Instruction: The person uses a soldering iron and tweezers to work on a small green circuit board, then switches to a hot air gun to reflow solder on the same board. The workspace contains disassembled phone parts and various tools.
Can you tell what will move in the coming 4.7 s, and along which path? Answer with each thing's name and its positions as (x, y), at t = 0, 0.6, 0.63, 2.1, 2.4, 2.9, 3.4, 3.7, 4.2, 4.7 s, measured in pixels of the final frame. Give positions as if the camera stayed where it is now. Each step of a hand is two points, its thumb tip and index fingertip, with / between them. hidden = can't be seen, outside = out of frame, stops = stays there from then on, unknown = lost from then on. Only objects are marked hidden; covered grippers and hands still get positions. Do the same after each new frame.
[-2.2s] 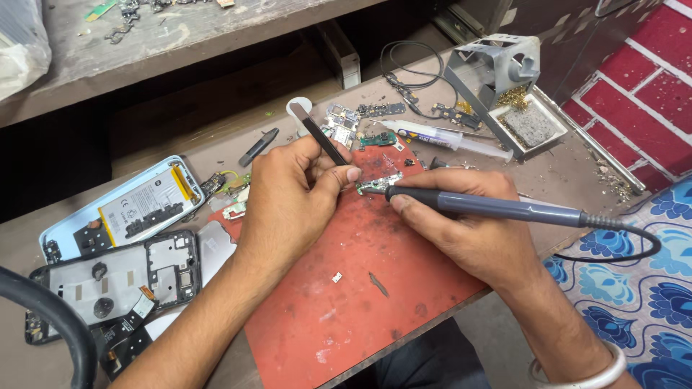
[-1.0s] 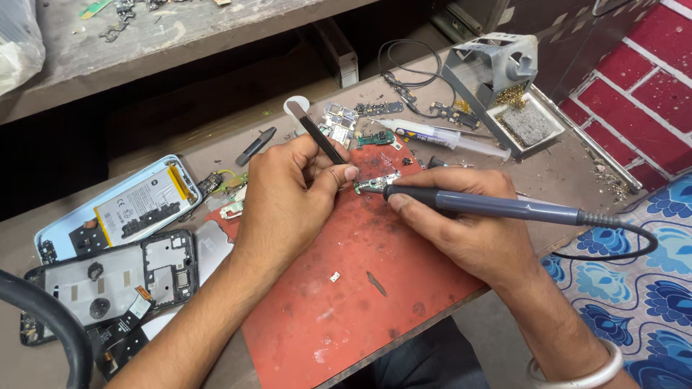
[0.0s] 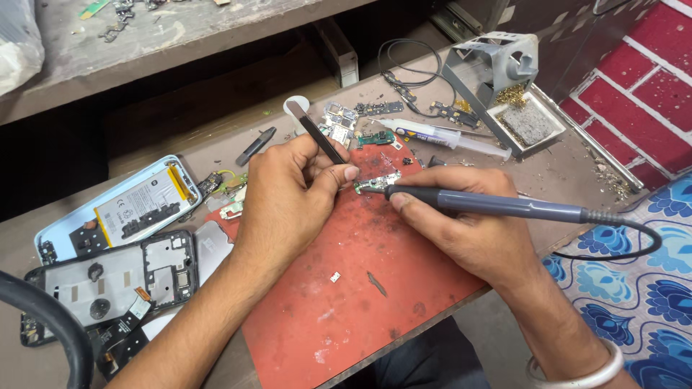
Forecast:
blue-grey soldering iron: (488, 204) (485, 208) (485, 208) (484, 207) (483, 208) (513, 200) (501, 202) (502, 203) (509, 200) (515, 203)
right hand: (402, 200)/(400, 186) (399, 203)/(397, 186) (398, 204)/(397, 186) (399, 203)/(397, 187) (399, 204)/(397, 188) (419, 190)/(411, 182) (413, 199)/(411, 189) (410, 195)/(409, 182) (416, 191)/(413, 182) (420, 186)/(417, 176)

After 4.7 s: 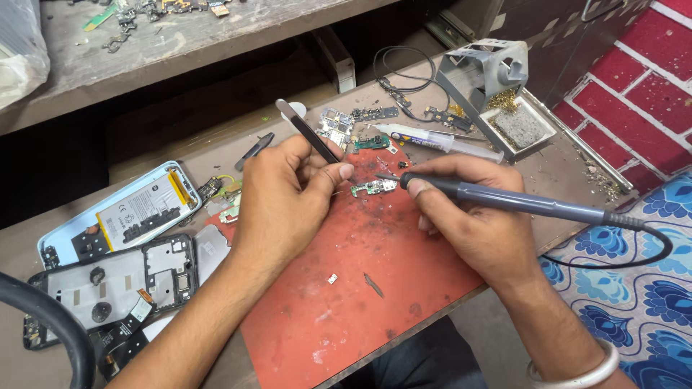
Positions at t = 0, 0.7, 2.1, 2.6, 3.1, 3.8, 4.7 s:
blue-grey soldering iron: (506, 201) (503, 199) (205, 179) (226, 180) (319, 171) (521, 119) (486, 167)
black straight tweezers: (315, 140) (331, 141) (99, 137) (129, 147) (227, 134) (376, 100) hidden
black hot air gun: hidden hidden hidden hidden hidden (208, 161) (282, 115)
left hand: (342, 168)/(336, 169) (346, 180)/(328, 157) unknown
right hand: (414, 187)/(410, 177) (429, 165)/(414, 144) (59, 124)/(47, 77) (97, 135)/(89, 97) (220, 116)/(217, 81) (355, 142)/(353, 67) (321, 136)/(303, 80)

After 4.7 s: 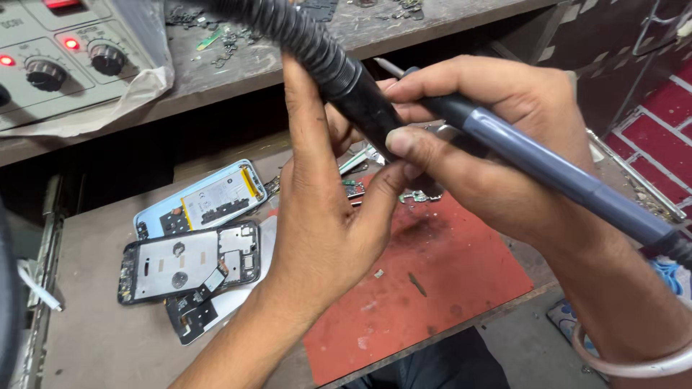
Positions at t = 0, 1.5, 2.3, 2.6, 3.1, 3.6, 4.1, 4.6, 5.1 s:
blue-grey soldering iron: (524, 153) (678, 137) (681, 80) (631, 86) (625, 114) stops
black straight tweezers: hidden (471, 224) (471, 224) (471, 224) (471, 224) (471, 224) (471, 224) (463, 223) (516, 143)
black hot air gun: (373, 113) (342, 82) (487, 33) (468, 38) (439, 39) (405, 45) (404, 51) (389, 50) (380, 51)
silver curved tweezers: (552, 222) (552, 222) (552, 222) (552, 222) (552, 222) (570, 222) (561, 232) (496, 218) (541, 144)
left hand: (401, 164)/(279, 60) (368, 94)/(266, 4) (513, 45)/outside (498, 44)/outside (467, 56)/outside (434, 54)/outside (430, 61)/outside (417, 60)/outside (405, 66)/outside
right hand: (397, 131)/(389, 91) (603, 116)/(617, 97) (623, 85)/(630, 95) (584, 96)/(594, 104) (568, 181)/(588, 184) (571, 221)/(579, 215) (548, 233)/(550, 222) (485, 230)/(475, 210) (519, 151)/(541, 147)

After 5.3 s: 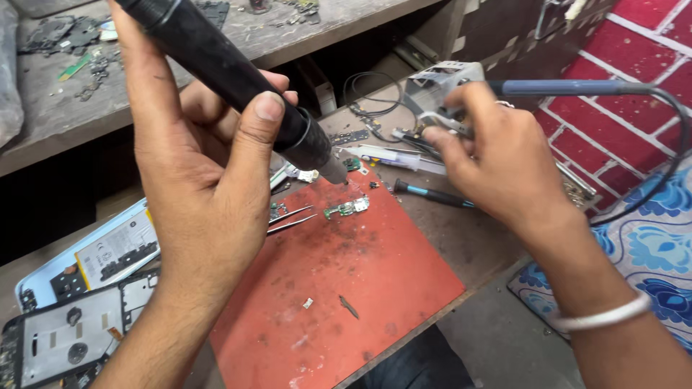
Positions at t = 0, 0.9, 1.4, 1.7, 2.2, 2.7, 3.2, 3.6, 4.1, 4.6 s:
black straight tweezers: (424, 143) (403, 141) stops
black hot air gun: (238, 84) (213, 110) (220, 123) (219, 125) (218, 131) (211, 130) (222, 137) (215, 136) (225, 136) (227, 137)
silver curved tweezers: (454, 125) (377, 177) (375, 187) (367, 190) stops
left hand: (267, 97)/(117, 7) (246, 128)/(107, 48) (254, 140)/(122, 67) (249, 138)/(121, 68) (245, 139)/(124, 70) (231, 137)/(112, 80) (235, 139)/(122, 83) (234, 137)/(110, 80) (250, 143)/(129, 84) (250, 145)/(131, 85)
right hand: (435, 136)/(453, 116) (388, 182)/(379, 170) (380, 193)/(373, 183) stops

